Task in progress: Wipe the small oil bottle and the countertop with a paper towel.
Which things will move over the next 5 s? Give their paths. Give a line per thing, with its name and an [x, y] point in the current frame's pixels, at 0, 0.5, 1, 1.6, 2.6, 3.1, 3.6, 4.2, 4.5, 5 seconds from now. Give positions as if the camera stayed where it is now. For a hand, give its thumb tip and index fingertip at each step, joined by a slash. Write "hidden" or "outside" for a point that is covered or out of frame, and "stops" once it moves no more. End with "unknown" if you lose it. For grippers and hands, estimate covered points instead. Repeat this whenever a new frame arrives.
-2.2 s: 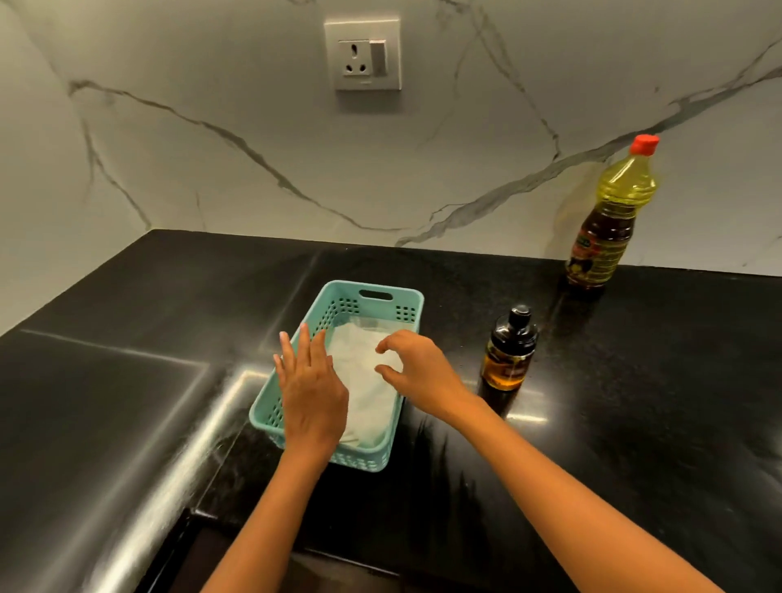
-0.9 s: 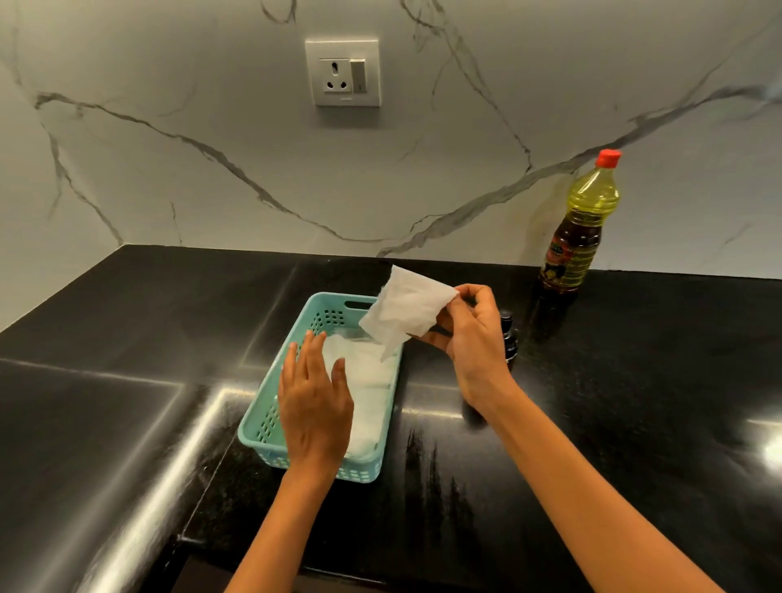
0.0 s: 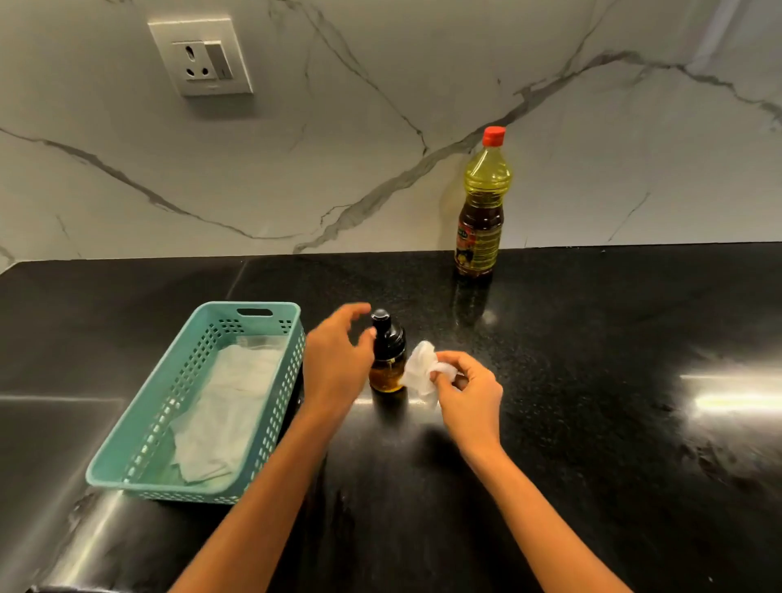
white paper towel: [424, 370] [405, 334] [411, 330] [399, 326] [394, 328] [391, 326] [372, 334] [395, 342] [405, 346] [408, 360]
left hand: [375, 326]/[370, 303] [387, 308]/[378, 299] [388, 310]/[378, 303] stops
right hand: [437, 371]/[431, 352] [405, 340]/[390, 334] [413, 334]/[405, 320] [409, 342]/[400, 315] [402, 353]/[392, 320] [400, 361]/[391, 318] [385, 363]/[362, 344] [400, 352]/[378, 328] [405, 371]/[383, 328] [411, 367]/[409, 340]

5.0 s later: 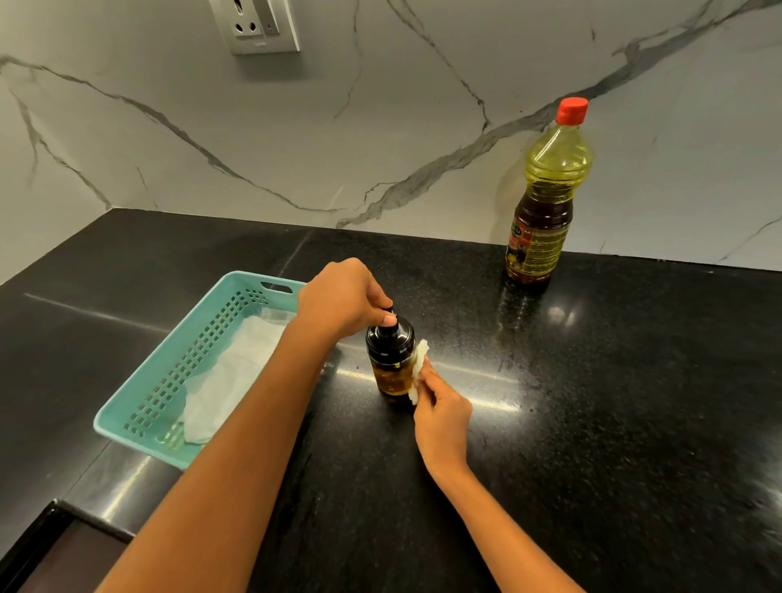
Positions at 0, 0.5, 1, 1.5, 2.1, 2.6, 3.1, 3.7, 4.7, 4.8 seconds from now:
white paper towel: [418, 368] [411, 382] [380, 368] [369, 354] [365, 353] [427, 351] [423, 351] [398, 320] [380, 318] [372, 325]
small oil bottle with black cap: [391, 355] [392, 356] [388, 353] [389, 352] [388, 351] [386, 344] [387, 327] [387, 318] [384, 325] [384, 326]
right hand: [419, 377]/[423, 346] [408, 384]/[412, 373] [396, 374]/[388, 353] [388, 373]/[368, 360] [376, 385]/[367, 382] [429, 356]/[417, 342] [418, 339]/[399, 326] [423, 309]/[394, 319] [385, 270]/[363, 341] [384, 281]/[364, 346]

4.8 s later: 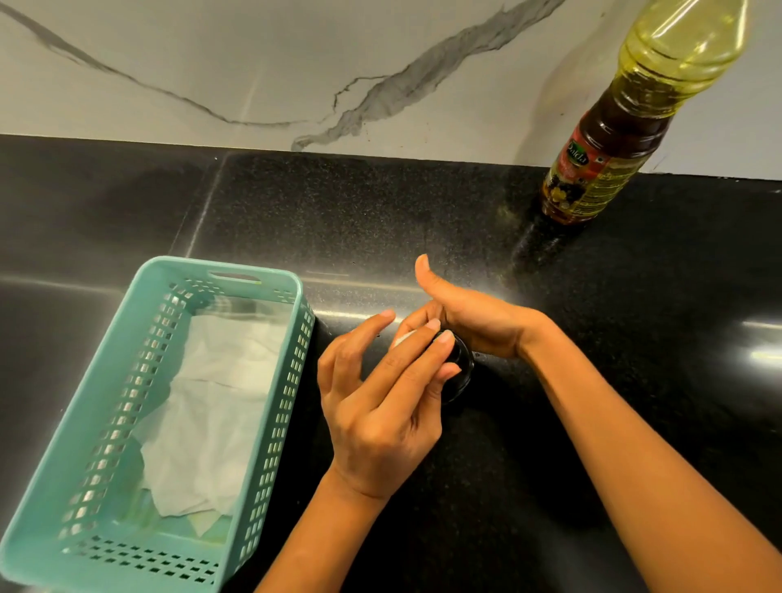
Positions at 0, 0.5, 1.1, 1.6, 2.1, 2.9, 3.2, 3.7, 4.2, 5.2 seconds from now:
white paper towel: [404, 339] [422, 367] [444, 400] [413, 390] [386, 381] [569, 451] [652, 499] outside hidden hidden
small oil bottle with black cap: [446, 367] [461, 398] [455, 414] [446, 420] [456, 425] [460, 386] [532, 398] hidden hidden hidden
left hand: [446, 350]/[445, 328] [449, 354]/[456, 336] [460, 355]/[451, 331] [469, 350]/[458, 321] [479, 347]/[470, 316] [495, 398]/[460, 355] [575, 382]/[528, 325] unknown
right hand: [411, 267]/[398, 371] [497, 301]/[404, 339] [379, 472]/[411, 395] [393, 430]/[373, 375] [396, 408]/[377, 371] [581, 470]/[567, 428] [676, 486]/[680, 475] outside unknown

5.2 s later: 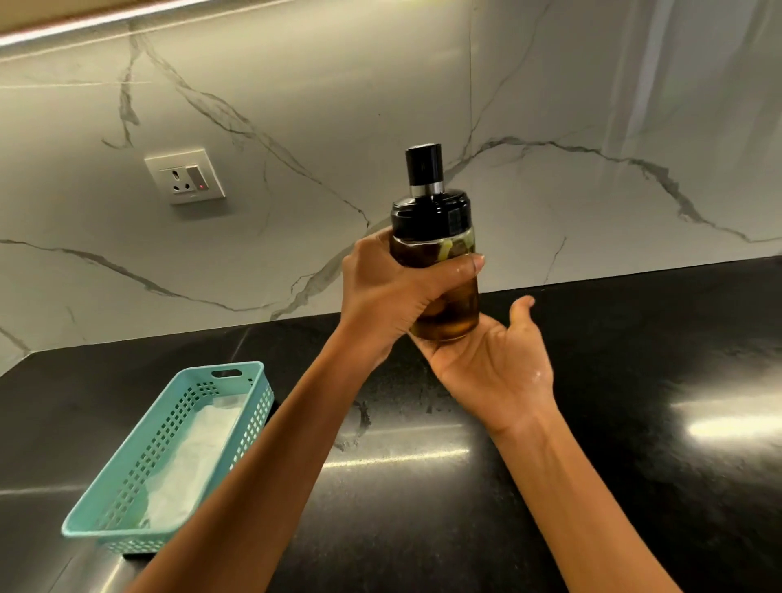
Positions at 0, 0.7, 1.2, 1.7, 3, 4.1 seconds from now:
white paper towel: hidden [470, 305] [443, 323] [429, 347] [485, 394] [323, 452]
small oil bottle with black cap: [435, 248] [431, 267] [390, 283] [367, 304] stops
left hand: [478, 263]/[447, 234] [469, 284]/[442, 249] [414, 289]/[392, 269] [386, 304]/[366, 294] [313, 489]/[289, 467] [299, 508]/[282, 476]
right hand: [520, 291]/[421, 285] [488, 289]/[419, 296] [444, 330]/[434, 322] [431, 348]/[427, 340] [484, 404]/[474, 392] [314, 495]/[311, 454]

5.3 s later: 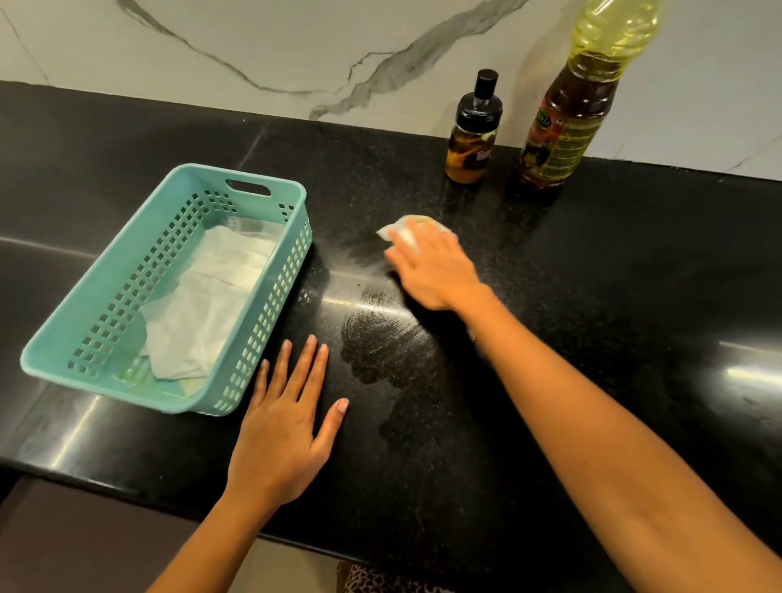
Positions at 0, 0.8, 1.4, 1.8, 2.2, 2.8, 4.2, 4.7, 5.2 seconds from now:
white paper towel: [413, 232] [573, 297] [492, 269] [361, 276] [436, 238] [627, 325] [488, 465] [453, 445] [340, 414]
left hand: [343, 398]/[322, 343] [343, 402]/[321, 342] [342, 401]/[320, 342] [343, 398]/[322, 344] [343, 399]/[322, 344] [343, 401]/[320, 342] [309, 516]/[303, 447] [304, 532]/[302, 459] [195, 467]/[182, 419]
right hand: [391, 250]/[387, 233] [536, 319]/[544, 287] [452, 290]/[464, 259] [332, 312]/[336, 274] [398, 260]/[409, 233] [578, 337]/[594, 308] [421, 517]/[454, 421] [388, 487]/[418, 400] [302, 477]/[324, 392]

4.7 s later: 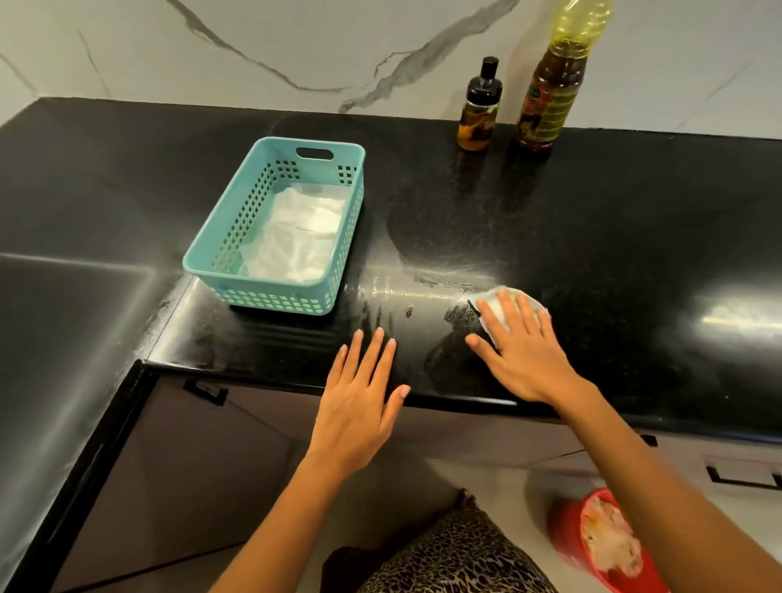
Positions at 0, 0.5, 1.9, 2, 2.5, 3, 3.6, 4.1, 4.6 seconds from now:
white paper towel: [506, 311] [417, 300] [396, 224] [382, 233] [574, 347] [621, 387] [721, 374] [579, 378] [771, 508]
left hand: [402, 383]/[388, 343] [313, 345]/[298, 312] [312, 355]/[318, 326] [312, 355]/[318, 325] [313, 358]/[313, 326] [486, 369]/[470, 337] [495, 365]/[477, 333] [493, 366]/[478, 332] [693, 463]/[703, 410]
right hand: [465, 337]/[471, 295] [400, 338]/[397, 296] [377, 250]/[378, 225] [367, 261]/[363, 237] [548, 367]/[553, 332] [608, 408]/[607, 374] [677, 376]/[682, 348] [577, 406]/[549, 382] [774, 505]/outside

